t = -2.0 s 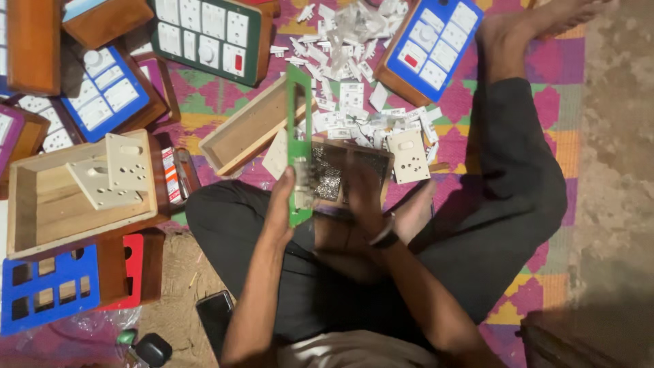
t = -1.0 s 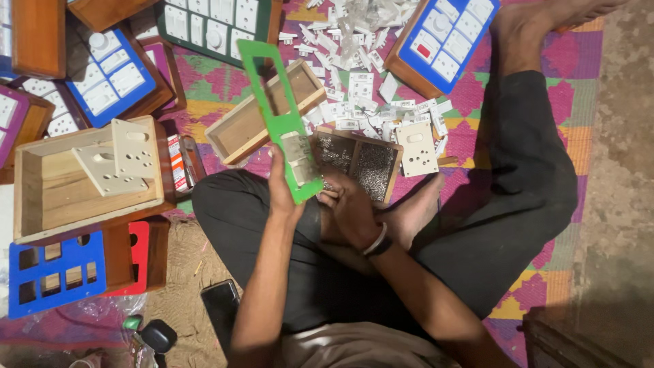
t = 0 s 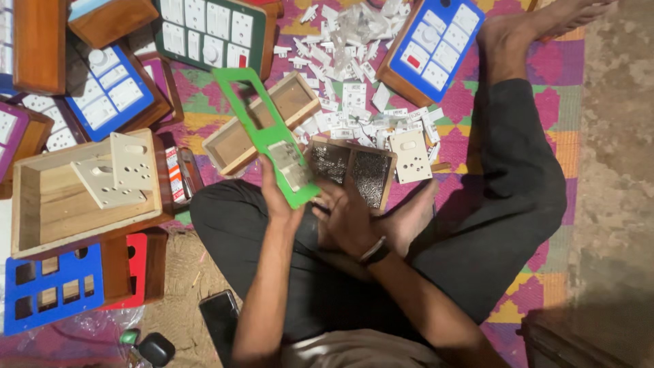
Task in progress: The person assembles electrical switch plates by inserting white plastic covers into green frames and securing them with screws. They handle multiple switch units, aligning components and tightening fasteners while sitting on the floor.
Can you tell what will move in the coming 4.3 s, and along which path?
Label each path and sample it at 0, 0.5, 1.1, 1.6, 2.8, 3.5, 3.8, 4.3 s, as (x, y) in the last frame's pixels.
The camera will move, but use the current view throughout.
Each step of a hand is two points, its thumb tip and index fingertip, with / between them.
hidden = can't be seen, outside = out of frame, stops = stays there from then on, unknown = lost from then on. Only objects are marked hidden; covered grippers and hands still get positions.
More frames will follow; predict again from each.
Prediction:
green plastic switch frame: (267, 137) (276, 142) (277, 141) (275, 140) (288, 136) (298, 135) stops
cream switch and socket plate: (289, 166) (295, 170) (298, 170) (294, 170) (305, 173) (311, 177) (310, 175) (309, 172)
left hand: (261, 161)/(285, 142) (268, 160)/(289, 142) (271, 160)/(291, 142) (271, 158)/(297, 144) (289, 157)/(306, 154) (298, 161)/(307, 146) stops
right hand: (351, 174)/(316, 180) (363, 170)/(326, 168) (362, 171)/(339, 166) (348, 176)/(322, 176) (339, 179)/(322, 186) (344, 168)/(325, 174) stops

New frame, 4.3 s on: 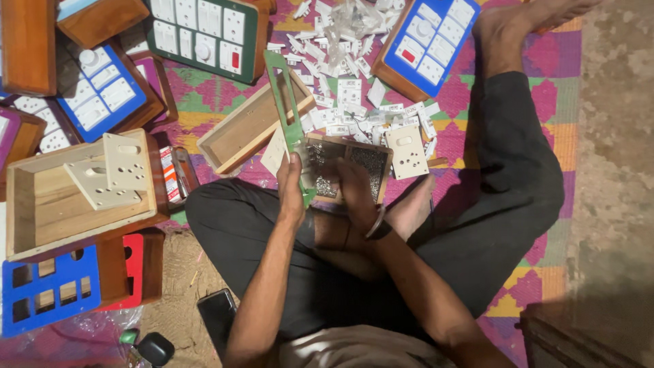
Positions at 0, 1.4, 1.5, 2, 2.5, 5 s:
green plastic switch frame: (290, 130) (289, 131) (288, 129) (289, 125) (267, 115) (294, 130)
cream switch and socket plate: (305, 169) (303, 168) (303, 167) (294, 161) (278, 149) (309, 171)
left hand: (292, 156)/(300, 142) (290, 154)/(300, 142) (291, 153)/(302, 143) (297, 154)/(291, 135) (285, 146)/(273, 126) (275, 159)/(321, 147)
right hand: (338, 163)/(322, 167) (335, 168)/(327, 175) (322, 185)/(311, 188) (310, 195)/(321, 170) (314, 191)/(332, 163) outside

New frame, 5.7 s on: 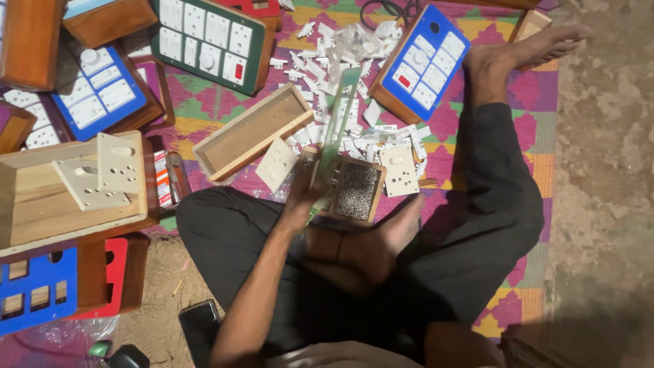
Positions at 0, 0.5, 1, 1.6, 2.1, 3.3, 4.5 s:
green plastic switch frame: (333, 141) (372, 161) (354, 184) (346, 188) (338, 192) (332, 188) (344, 192)
cream switch and socket plate: (321, 176) (338, 186) (338, 190) (321, 195) (313, 203) (291, 207) (325, 214)
left hand: (325, 189)/(323, 156) (356, 200)/(338, 159) (348, 211)/(342, 166) (325, 218)/(316, 179) (311, 222)/(300, 187) (306, 204)/(280, 176) (333, 204)/(312, 186)

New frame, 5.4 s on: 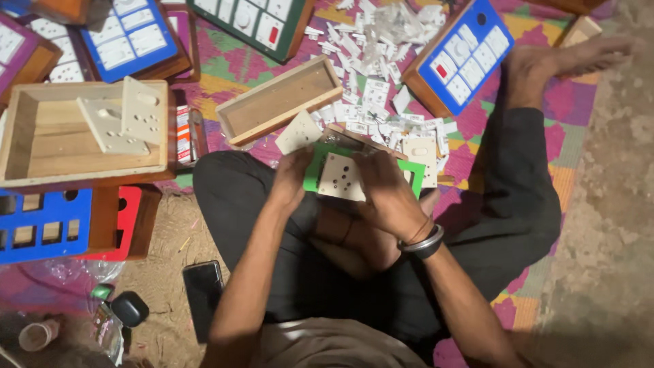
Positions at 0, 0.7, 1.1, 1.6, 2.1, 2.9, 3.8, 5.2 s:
cream switch and socket plate: (349, 179) (335, 174) stops
left hand: (311, 153)/(321, 150) (315, 154)/(328, 152) (316, 156)/(327, 149) (336, 173)/(334, 153) (334, 172)/(333, 153) (333, 174)/(332, 158) (333, 170)/(331, 155) (331, 168)/(330, 153)
right hand: (364, 200)/(357, 154) (347, 187)/(339, 152) (360, 189)/(381, 155) (366, 183)/(373, 177) (370, 168)/(374, 165) (367, 167)/(367, 156) (368, 166)/(367, 154) (367, 167)/(369, 164)

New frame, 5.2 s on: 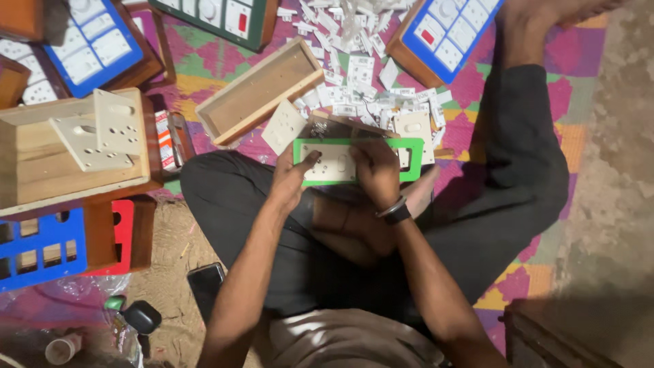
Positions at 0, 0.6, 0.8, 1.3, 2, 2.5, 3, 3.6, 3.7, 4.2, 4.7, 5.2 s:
right hand: (356, 152)/(358, 148) (374, 158)/(372, 157) (369, 166)/(369, 168) (368, 161)/(370, 160) stops

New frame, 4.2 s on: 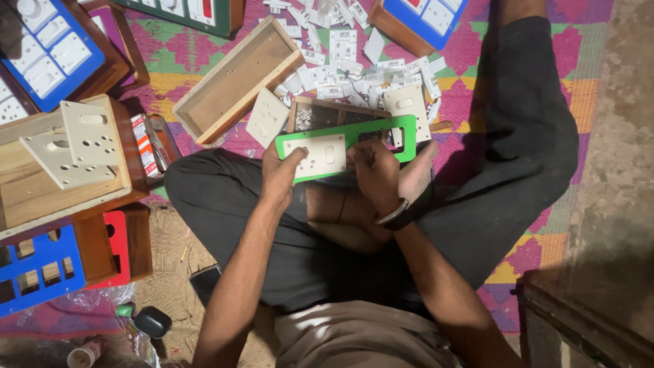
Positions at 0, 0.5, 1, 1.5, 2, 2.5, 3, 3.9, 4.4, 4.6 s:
right hand: (352, 149)/(352, 149) (352, 148)/(354, 146) (356, 147)/(356, 147) (357, 145)/(358, 147) (356, 144)/(358, 144) (353, 139)/(354, 137) (352, 135)/(352, 129) (355, 157)/(357, 155) (350, 158)/(356, 158) (343, 159)/(344, 155)

